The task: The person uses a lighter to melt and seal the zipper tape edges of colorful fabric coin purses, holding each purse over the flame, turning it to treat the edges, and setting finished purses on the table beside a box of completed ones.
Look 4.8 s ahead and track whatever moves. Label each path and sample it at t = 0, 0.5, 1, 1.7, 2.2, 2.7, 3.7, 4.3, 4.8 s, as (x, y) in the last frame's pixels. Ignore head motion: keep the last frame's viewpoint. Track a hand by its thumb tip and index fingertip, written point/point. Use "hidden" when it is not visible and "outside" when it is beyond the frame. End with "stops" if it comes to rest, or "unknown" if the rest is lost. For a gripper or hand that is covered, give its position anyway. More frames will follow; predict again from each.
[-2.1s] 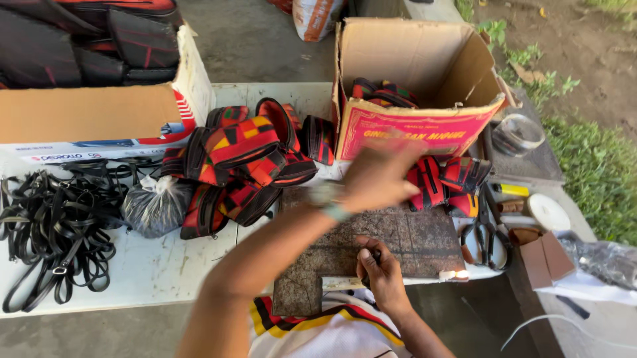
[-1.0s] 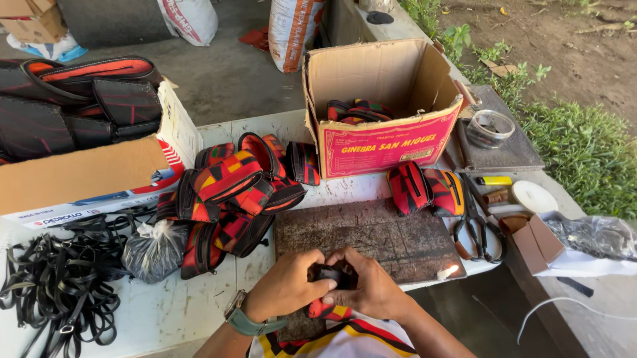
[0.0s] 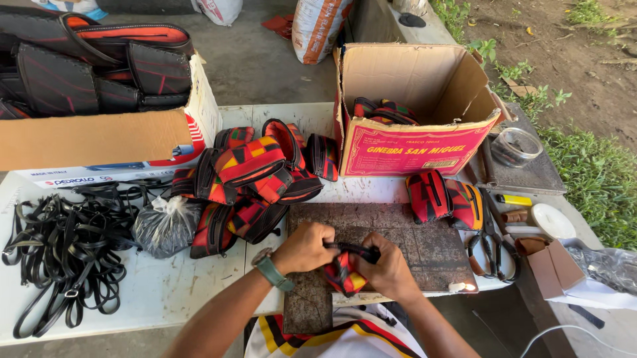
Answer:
multicolored patchwork coin purse: (345, 268) (358, 274) (355, 272) (348, 248) (357, 280) (411, 328) (445, 333) (448, 338) (451, 336)
small black hand tool: hidden hidden hidden (387, 264) (419, 295) (452, 328) (477, 335) (501, 355) (502, 351)
left hand: (339, 251)/(325, 246) (351, 252)/(346, 243) (342, 250)/(343, 243) (336, 245)/(341, 238) (349, 265)/(344, 256) (409, 303)/(413, 293) (444, 310)/(446, 310) (441, 313)/(442, 309) (445, 308)/(445, 302)
right hand: (351, 256)/(363, 255) (367, 252)/(378, 254) (364, 252)/(371, 248) (389, 245)/(383, 237) (372, 280)/(374, 263) (437, 326)/(439, 323) (458, 324)/(460, 325) (471, 335)/(481, 344) (473, 332)/(483, 343)

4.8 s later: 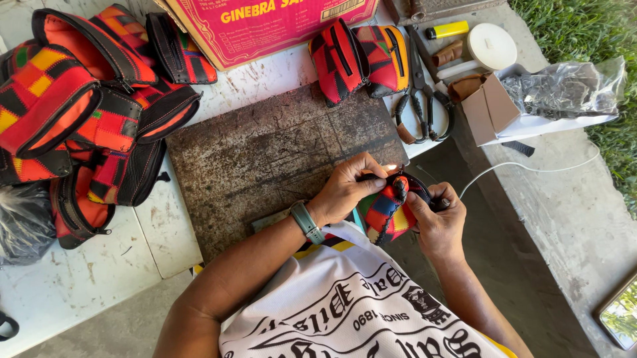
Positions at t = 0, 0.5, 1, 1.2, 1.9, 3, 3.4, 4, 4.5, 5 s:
multicolored patchwork coin purse: (391, 210) (390, 206) (390, 209) (389, 218) (388, 207) (387, 200) (382, 199) (350, 192) (335, 179) (320, 205)
small black hand tool: (441, 204) (431, 188) (426, 188) (434, 206) (434, 198) (438, 193) (430, 190) hidden hidden hidden
left hand: (384, 183)/(383, 178) (380, 193)/(376, 190) (384, 198)/(380, 195) (384, 206)/(381, 202) (384, 188)/(381, 185) (387, 178)/(384, 171) (383, 177)/(380, 171) (328, 183)/(340, 167) (300, 184)/(317, 168) (287, 221)/(305, 201)
right hand: (414, 196)/(424, 201) (406, 184)/(413, 183) (405, 186)/(410, 184) (408, 202)/(416, 202) (406, 192)/(418, 194) (410, 188)/(421, 191) (404, 187)/(416, 190) (369, 172)/(358, 161) (345, 132)/(334, 136) (317, 159)/(309, 162)

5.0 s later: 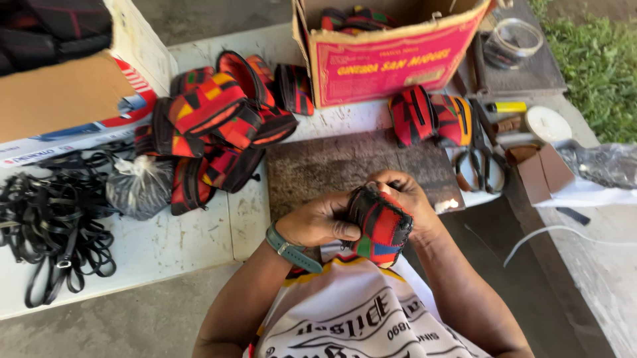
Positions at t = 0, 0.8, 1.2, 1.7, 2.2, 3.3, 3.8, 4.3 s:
multicolored patchwork coin purse: (379, 226) (357, 147) (354, 154) (352, 201) (358, 207) (358, 197) (346, 183) (351, 175)
small black hand tool: hidden hidden hidden (405, 176) (387, 186) hidden (396, 195) (423, 168)
left hand: (351, 230)/(367, 218) (346, 155)/(354, 153) (349, 156)/(362, 146) (347, 190)/(355, 188) (345, 209)/(339, 204) (349, 176)/(347, 170) (337, 171)/(336, 159) (339, 188)/(355, 179)
right hand: (383, 187)/(373, 189) (377, 165)/(377, 142) (380, 162)/(372, 148) (382, 190)/(372, 164) (364, 206)/(374, 196) (371, 177)/(379, 176) (400, 168)/(388, 166) (382, 192)/(383, 146)

